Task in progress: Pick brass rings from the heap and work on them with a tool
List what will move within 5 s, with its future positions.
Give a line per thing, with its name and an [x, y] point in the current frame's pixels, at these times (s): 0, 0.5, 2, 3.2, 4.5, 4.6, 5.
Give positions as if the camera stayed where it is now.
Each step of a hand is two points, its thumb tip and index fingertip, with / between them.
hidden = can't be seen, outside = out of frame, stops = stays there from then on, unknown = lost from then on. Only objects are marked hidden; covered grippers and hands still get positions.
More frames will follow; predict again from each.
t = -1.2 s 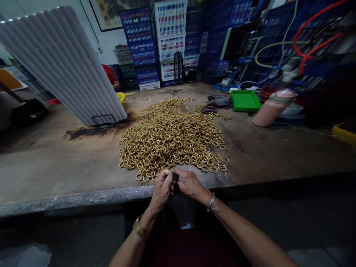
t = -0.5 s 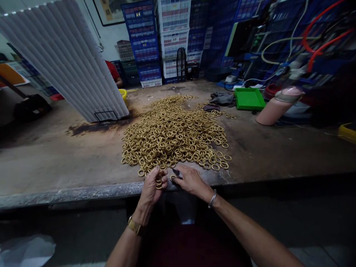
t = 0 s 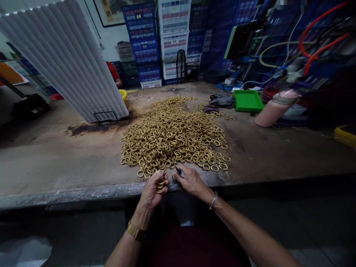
small dark hand tool: [179, 171] [183, 170] [173, 165] [185, 168] [196, 166] [210, 165] [214, 165]
bunch of brass rings: [160, 185] [169, 182] [169, 203] [172, 182] [169, 192] [169, 190] [172, 188]
left hand: [164, 172]/[164, 174] [175, 174]/[175, 181] [173, 186]/[175, 190] [177, 173]/[176, 177] [175, 178]/[174, 180] [174, 177]/[174, 179] [176, 177]/[176, 177]
right hand: [176, 175]/[176, 174] [177, 169]/[178, 175] [176, 169]/[172, 163] [175, 169]/[178, 172] [199, 171]/[196, 167] [209, 168]/[208, 164] [214, 167]/[216, 164]

